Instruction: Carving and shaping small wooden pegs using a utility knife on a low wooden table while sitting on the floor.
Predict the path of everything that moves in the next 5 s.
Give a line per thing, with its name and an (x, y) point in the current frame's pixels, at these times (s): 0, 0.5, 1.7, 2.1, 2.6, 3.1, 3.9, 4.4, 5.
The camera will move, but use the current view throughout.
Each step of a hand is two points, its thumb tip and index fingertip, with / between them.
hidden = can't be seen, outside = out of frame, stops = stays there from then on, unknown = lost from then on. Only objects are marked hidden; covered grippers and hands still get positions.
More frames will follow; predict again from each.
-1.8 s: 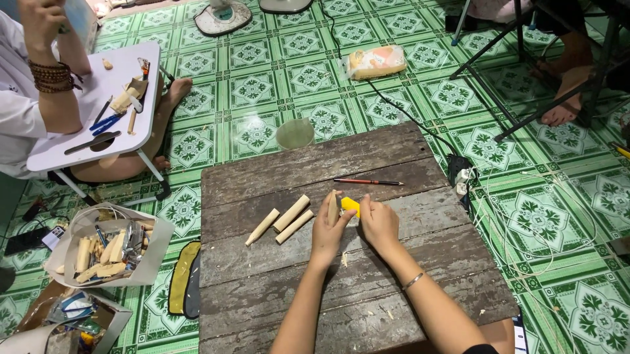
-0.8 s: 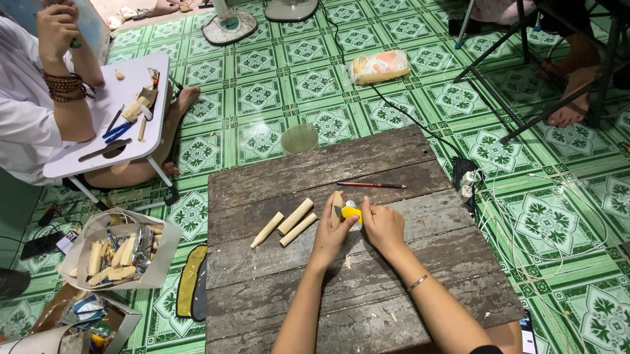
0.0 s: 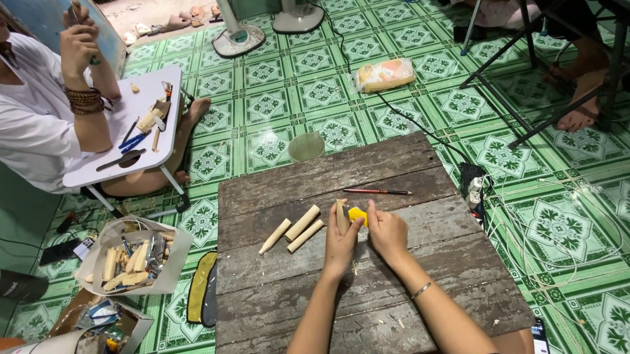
yellow utility knife: (360, 215) (361, 220) (361, 221) (357, 226) (358, 224) (366, 230) (379, 234) stops
partly carved wooden peg: (342, 216) (343, 217) (343, 218) (342, 218) (341, 217) (340, 221) (352, 221) stops
left hand: (364, 218)/(345, 197) (365, 222)/(347, 198) (363, 223)/(347, 202) (364, 227)/(347, 200) (364, 227)/(347, 199) (364, 234)/(348, 205) (369, 232)/(359, 208) (368, 230)/(360, 207) (371, 236)/(363, 212)
right hand: (369, 205)/(372, 232) (371, 207)/(378, 233) (371, 207)/(378, 234) (365, 211)/(373, 232) (368, 210)/(380, 235) (382, 206)/(380, 204) outside outside/(551, 353) (530, 351)/(554, 340)

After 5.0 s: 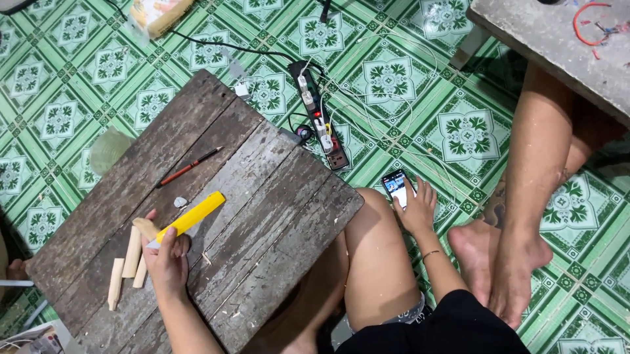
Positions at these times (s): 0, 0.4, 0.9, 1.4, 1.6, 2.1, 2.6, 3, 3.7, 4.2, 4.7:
yellow utility knife: (189, 218) (188, 217) (183, 214) (166, 237) (166, 235) (171, 236) (144, 245) (163, 242) stops
partly carved wooden peg: (148, 230) (147, 229) (139, 232) (129, 244) (127, 244) (133, 251) (96, 257) (117, 248) stops
left hand: (172, 232)/(154, 212) (172, 228)/(154, 210) (165, 231)/(146, 211) (151, 246)/(135, 223) (146, 242)/(124, 224) (159, 256)/(125, 232) (132, 257)/(94, 236) (146, 253)/(112, 229) (149, 251)/(118, 226) stops
right hand: (394, 198)/(406, 177) (389, 207)/(407, 178) (401, 196)/(404, 198) (196, 256)/(163, 229) (182, 239)/(172, 221) (190, 240)/(189, 228) (358, 172)/(363, 167) (382, 213)/(390, 195) (391, 225)/(385, 200) (396, 228)/(383, 202) (392, 225)/(387, 199)

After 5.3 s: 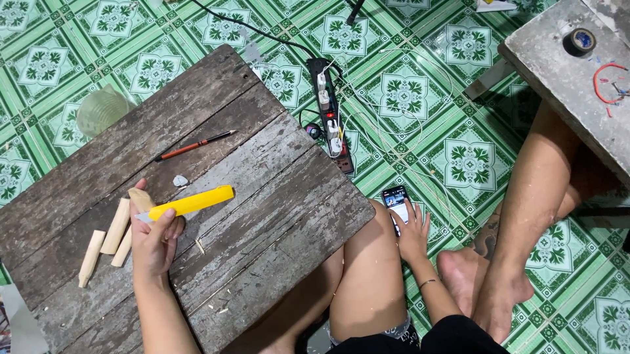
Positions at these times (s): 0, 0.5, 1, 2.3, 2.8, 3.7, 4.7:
yellow utility knife: (189, 204) (192, 204) (183, 201) (160, 206) (163, 207) (156, 203) (160, 209)
partly carved wooden peg: (142, 201) (146, 201) (136, 201) (121, 214) (123, 215) (119, 216) (123, 210)
left hand: (170, 211)/(141, 179) (173, 210)/(144, 178) (165, 210)/(134, 177) (151, 219)/(115, 186) (152, 219)/(116, 187) (147, 213)/(124, 189) (153, 219)/(112, 183)
right hand: (394, 232)/(389, 211) (394, 218)/(403, 194) (297, 212)/(314, 205) (154, 188)/(188, 204) (157, 190)/(189, 203) (150, 187)/(183, 206) (153, 194)/(187, 203)

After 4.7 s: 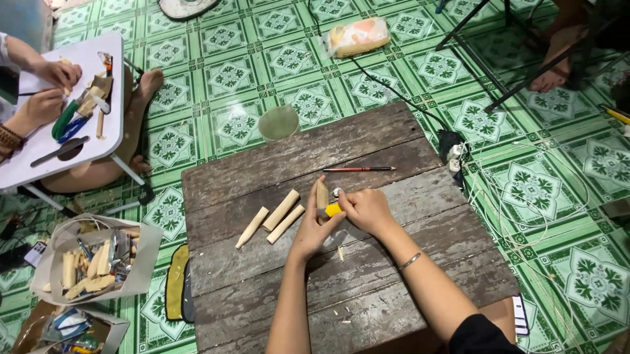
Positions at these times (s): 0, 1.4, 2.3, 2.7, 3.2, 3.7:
yellow utility knife: (336, 208) (337, 207) (337, 204) (336, 207) (339, 199) (348, 206)
partly carved wooden peg: (322, 198) (323, 197) (321, 198) (321, 197) (313, 201) (303, 198)
left hand: (344, 213)/(321, 175) (342, 212)/(326, 178) (343, 206)/(324, 178) (344, 209)/(323, 178) (331, 198)/(312, 178) (311, 203)/(297, 181)
right hand: (340, 194)/(355, 212) (344, 191)/(352, 213) (346, 188)/(354, 212) (343, 192)/(351, 213) (347, 185)/(355, 206) (331, 197)/(328, 186)

